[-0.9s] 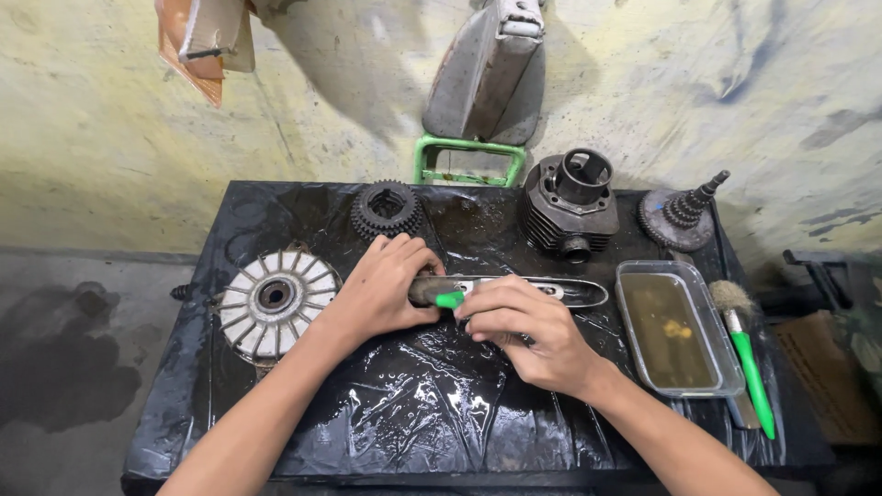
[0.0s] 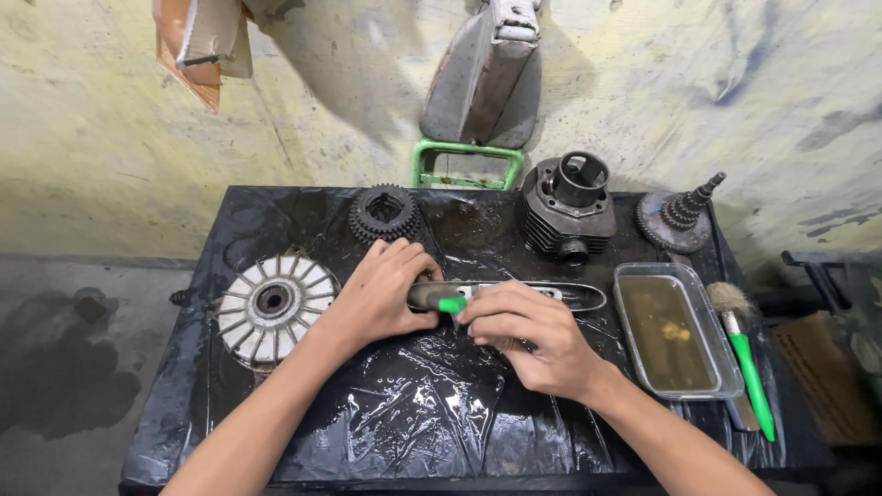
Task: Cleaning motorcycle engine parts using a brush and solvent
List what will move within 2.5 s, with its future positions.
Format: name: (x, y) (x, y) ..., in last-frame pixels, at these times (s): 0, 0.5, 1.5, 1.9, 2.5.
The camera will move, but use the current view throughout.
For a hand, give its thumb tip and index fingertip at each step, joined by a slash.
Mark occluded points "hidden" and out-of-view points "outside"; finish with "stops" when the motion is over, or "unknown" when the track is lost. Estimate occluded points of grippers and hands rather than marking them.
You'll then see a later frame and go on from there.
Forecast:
right hand: (471, 331)/(467, 339) (474, 328)/(464, 335) (457, 339)/(449, 344) (474, 318)/(464, 325) (488, 309)/(477, 316)

